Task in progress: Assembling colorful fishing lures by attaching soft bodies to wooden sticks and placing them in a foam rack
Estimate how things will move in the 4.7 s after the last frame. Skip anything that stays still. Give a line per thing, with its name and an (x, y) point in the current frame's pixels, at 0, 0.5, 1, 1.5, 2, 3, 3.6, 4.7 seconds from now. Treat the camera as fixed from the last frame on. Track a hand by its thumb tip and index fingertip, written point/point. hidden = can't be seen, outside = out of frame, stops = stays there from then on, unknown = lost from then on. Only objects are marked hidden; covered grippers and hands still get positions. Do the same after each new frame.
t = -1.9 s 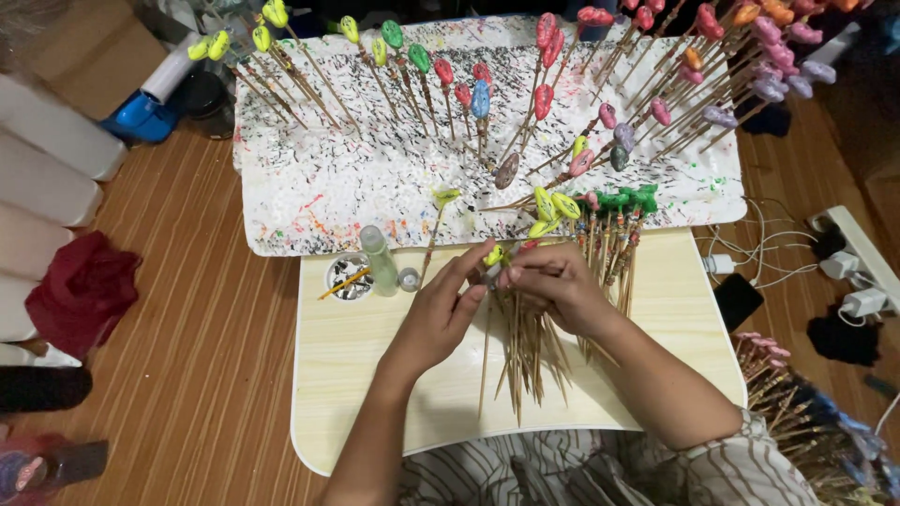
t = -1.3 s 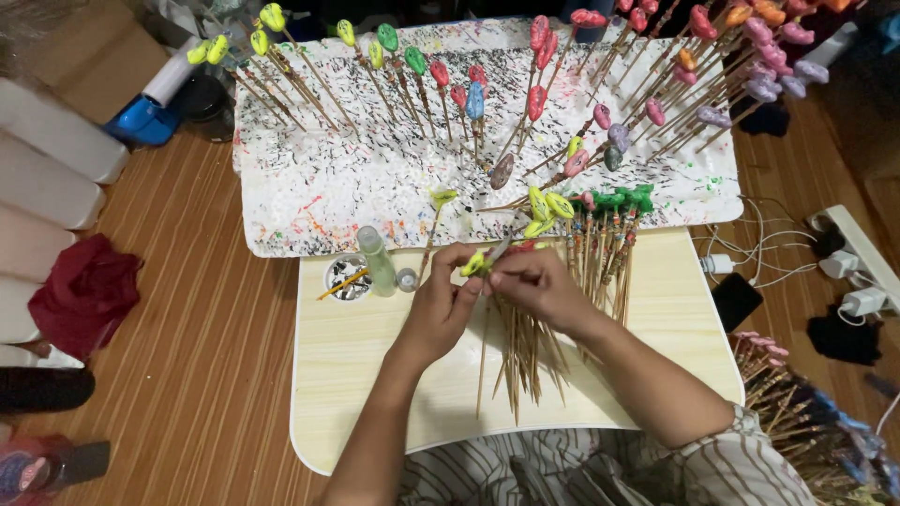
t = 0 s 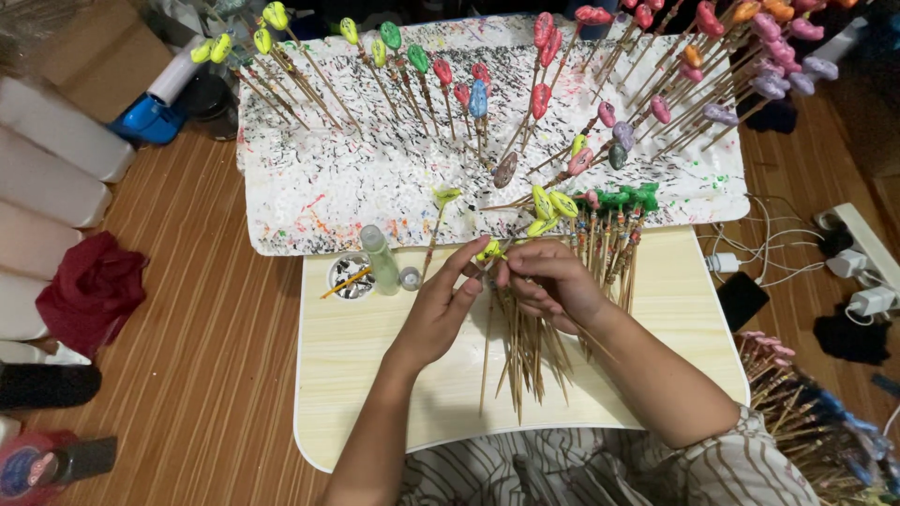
red utility knife: (470, 271) (478, 269) (468, 274) (471, 273) (481, 273) (487, 278) (480, 278) (459, 268)
wooden stick with small yellow lure: (537, 291) (518, 295) (532, 289) (534, 289) (520, 297) (521, 303) (528, 290) (519, 282)
left hand: (475, 279)/(487, 236) (475, 273)/(468, 260) (473, 281)/(484, 240) (476, 280)/(487, 243) (474, 280)/(470, 260) (480, 287)/(483, 236) (472, 288)/(468, 233) (468, 262)/(468, 220)
right hand: (515, 260)/(506, 274) (485, 291)/(479, 293) (516, 264)/(503, 269) (519, 268)/(505, 275) (488, 302)/(482, 297) (493, 297)/(488, 305) (502, 279)/(494, 291) (495, 262)/(482, 270)

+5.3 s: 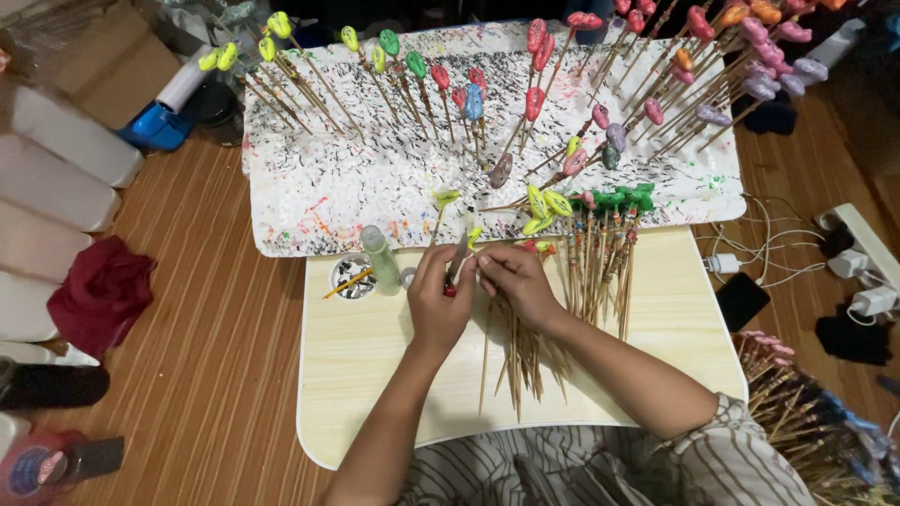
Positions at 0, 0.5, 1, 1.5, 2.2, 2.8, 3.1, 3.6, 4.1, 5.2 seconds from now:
red utility knife: (453, 278) (455, 283) (448, 283) (444, 288) (469, 295) (445, 280) (446, 279) (434, 274) (454, 280) (431, 276)
wooden stick with small yellow lure: (498, 288) (495, 289) (499, 287) (500, 287) (492, 283) (512, 277) (517, 287) (489, 298) (499, 291) (480, 310)
left hand: (476, 258)/(468, 250) (473, 263)/(470, 258) (473, 262)/(470, 260) (464, 266)/(458, 264) (479, 278)/(481, 275) (466, 260)/(462, 236) (465, 261)/(463, 241) (452, 257)/(445, 236) (468, 274)/(448, 246) (442, 269)/(421, 241)
right hand: (483, 256)/(471, 267) (483, 263)/(467, 272) (486, 262)/(470, 266) (475, 272)/(481, 270) (476, 267)/(489, 265) (507, 254)/(500, 248) (504, 272)/(503, 262) (468, 284)/(472, 275) (487, 278)/(494, 270) (468, 286)/(472, 280)

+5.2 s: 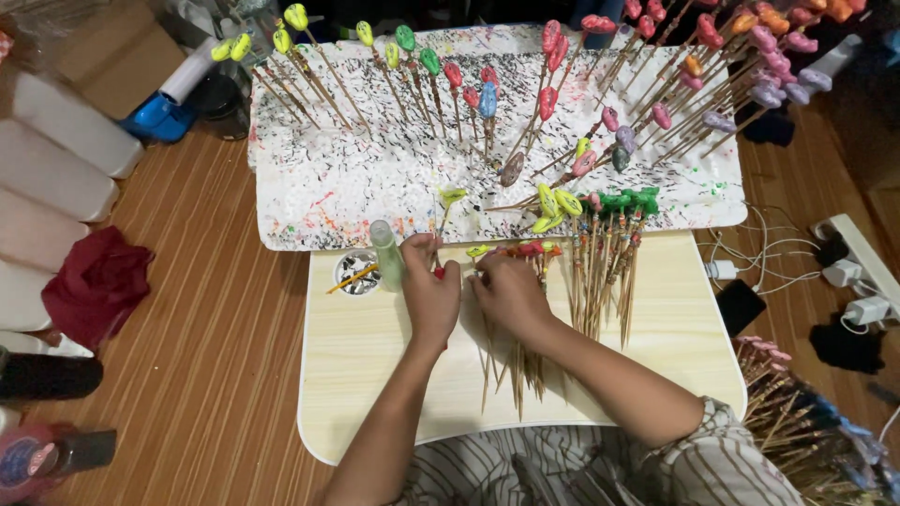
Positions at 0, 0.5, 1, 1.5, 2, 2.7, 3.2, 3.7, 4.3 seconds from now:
red utility knife: (439, 271) (436, 269) (435, 271) (434, 272) (433, 272) (436, 274) (438, 272) (460, 287) (460, 286)
wooden stick with yellow lure: (443, 225) (443, 225) (443, 225) (444, 230) (447, 229) (476, 237) (533, 288) (553, 292) (551, 295)
left hand: (449, 265)/(429, 237) (448, 260)/(428, 240) (447, 260)/(427, 241) (440, 259)/(422, 237) (444, 259)/(424, 238) (443, 260)/(426, 242) (433, 268)/(441, 241) (477, 282)/(472, 249) (474, 277)/(468, 254)
right hand: (474, 283)/(478, 278) (479, 288)/(477, 290) (479, 274)/(477, 274) (445, 237)/(442, 229) (456, 236)/(458, 236) (459, 231)/(452, 218) (496, 263)/(482, 253) (513, 262)/(496, 266) (509, 269)/(496, 276)

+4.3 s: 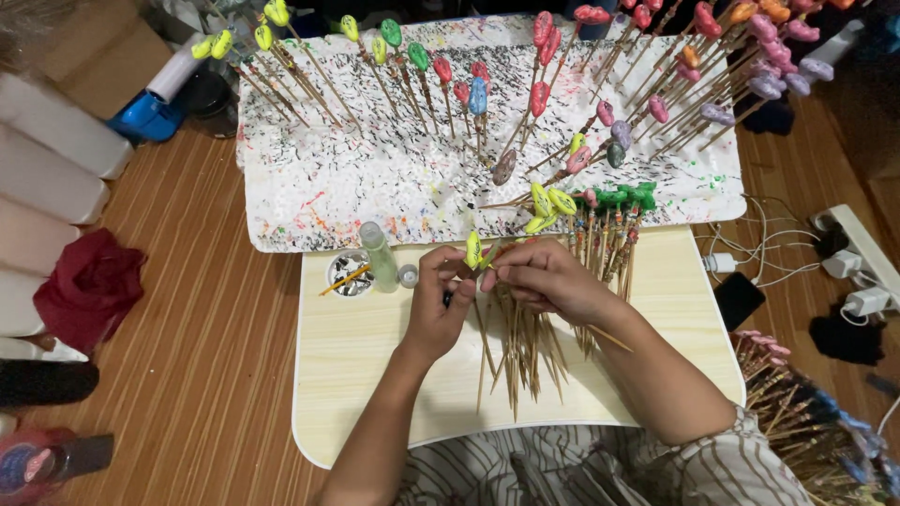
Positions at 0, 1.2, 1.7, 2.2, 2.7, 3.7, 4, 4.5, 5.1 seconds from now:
red utility knife: (453, 288) (479, 273) (473, 278) (471, 269) (475, 265) (473, 277) (472, 276) (475, 268) (467, 275)
wooden stick with yellow lure: (544, 299) (556, 289) (541, 303) (550, 290) (522, 302) (552, 300) (551, 300) (530, 321) (557, 308)
left hand: (467, 279)/(461, 255) (474, 284)/(476, 235) (470, 279)/(463, 246) (464, 283)/(474, 238) (470, 280)/(459, 257) (472, 282)/(475, 245) (466, 281)/(477, 243) (470, 277)/(458, 263) (467, 280)/(480, 238)
right hand: (503, 269)/(490, 276) (526, 263)/(505, 271) (500, 276)/(485, 270) (515, 260)/(504, 275) (483, 299)/(475, 291) (509, 273)/(492, 274) (513, 266)/(502, 289) (480, 297)/(475, 299) (512, 268)/(499, 276)

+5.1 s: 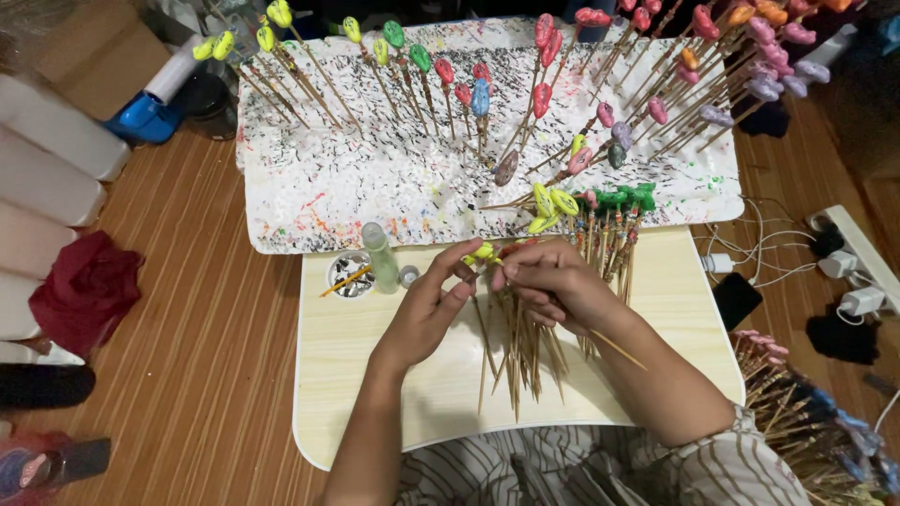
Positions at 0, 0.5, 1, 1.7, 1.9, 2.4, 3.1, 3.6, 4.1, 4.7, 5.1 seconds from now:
red utility knife: (467, 274) (466, 270) (471, 271) (465, 271) (474, 266) (475, 265) (472, 267) (472, 269) (450, 283) stops
wooden stick with yellow lure: (558, 306) (556, 306) (561, 302) (557, 294) (557, 295) (552, 294) (518, 315) (517, 316) (509, 293) (499, 293) (496, 296)
left hand: (467, 279)/(480, 237) (468, 276)/(479, 236) (468, 282)/(478, 237) (469, 279)/(482, 234) (470, 283)/(469, 230) (470, 281)/(460, 223) (464, 279)/(443, 215) (469, 281)/(445, 214) (482, 274)/(459, 251) (472, 262)/(462, 260) (465, 261)/(457, 258)
right hand: (512, 268)/(499, 275) (508, 268)/(495, 274) (516, 266)/(496, 269) (518, 251)/(503, 270) (514, 258)/(500, 272) (508, 257)/(494, 251) (475, 301)/(465, 293) (474, 301)/(467, 293) (499, 260)/(485, 267) (485, 265)/(476, 269) (475, 271)/(465, 280)

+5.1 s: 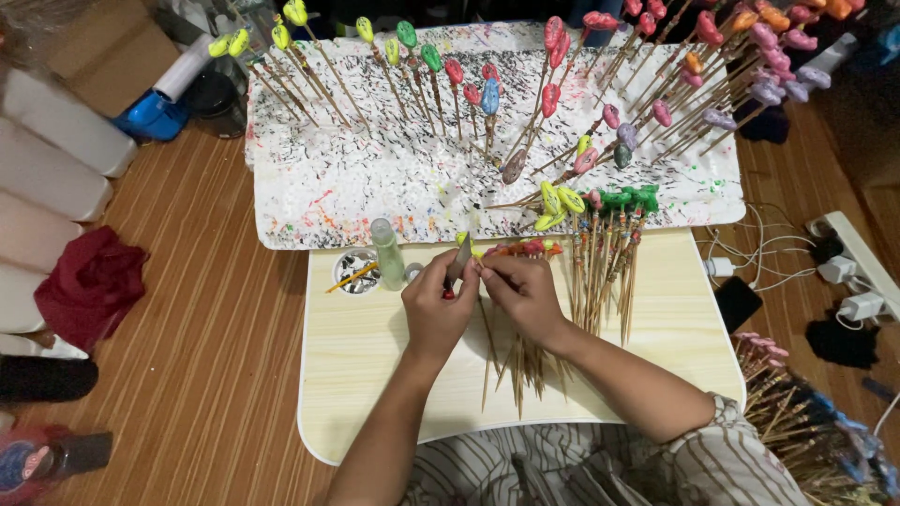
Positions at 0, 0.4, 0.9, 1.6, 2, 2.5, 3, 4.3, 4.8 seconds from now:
red utility knife: (453, 278) (455, 276) (444, 277) (465, 278) (484, 289) (465, 285) (437, 276) (441, 272) (487, 231)
wooden stick with yellow lure: (503, 295) (503, 296) (502, 295) (498, 297) (504, 297) (504, 284) (483, 305) (486, 319) (486, 319)
left hand: (473, 260)/(466, 257) (467, 261)/(466, 257) (473, 257)/(475, 258) (474, 278)/(471, 284) (490, 300)/(485, 300) (483, 275)/(480, 283) (450, 253)/(441, 245) (449, 254)/(437, 239) (513, 216)/(509, 199)
right hand: (483, 270)/(473, 279) (484, 274)/(471, 282) (488, 272)/(476, 281) (490, 271)/(494, 264) (493, 269)/(494, 259) (494, 260)/(498, 251) (475, 290)/(474, 281) (503, 264)/(510, 256) (595, 211)/(598, 200)

